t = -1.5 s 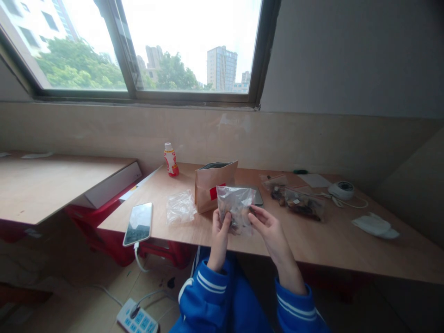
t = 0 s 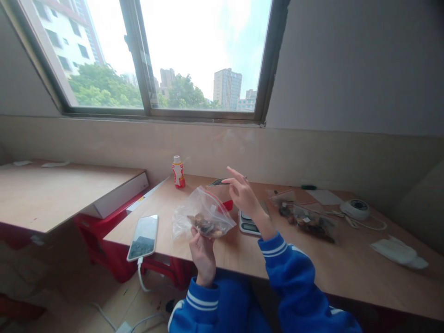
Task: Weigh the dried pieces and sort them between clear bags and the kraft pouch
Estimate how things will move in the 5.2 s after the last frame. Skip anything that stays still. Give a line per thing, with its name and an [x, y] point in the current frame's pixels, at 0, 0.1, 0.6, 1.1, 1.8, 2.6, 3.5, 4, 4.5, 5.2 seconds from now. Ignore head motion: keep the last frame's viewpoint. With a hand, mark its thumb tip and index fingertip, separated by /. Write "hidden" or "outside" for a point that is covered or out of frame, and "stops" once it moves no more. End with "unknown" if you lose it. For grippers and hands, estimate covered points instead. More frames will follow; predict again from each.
clear zip bag of dried pieces: [205, 216] [206, 213] [228, 216] [222, 216] [199, 215] [220, 211] [223, 214] [224, 215] [202, 217] [210, 213]
long dark dried piece: hidden hidden hidden hidden hidden hidden hidden [240, 207] [229, 168] hidden
left hand: [199, 231]/[201, 221] [203, 231]/[202, 220] [223, 228]/[219, 214] [214, 227]/[213, 213] [196, 228]/[196, 215] [220, 227]/[210, 209] [223, 226]/[222, 217] [225, 226]/[224, 220] [208, 227]/[205, 223] [210, 229]/[212, 219]
right hand: [231, 186]/[222, 184] [237, 186]/[225, 183] [228, 218]/[218, 209] [229, 214]/[227, 212] [227, 180]/[226, 184] [228, 219]/[221, 215] [227, 224]/[221, 211] [235, 217]/[232, 207] [229, 174]/[232, 170] [232, 199]/[226, 202]

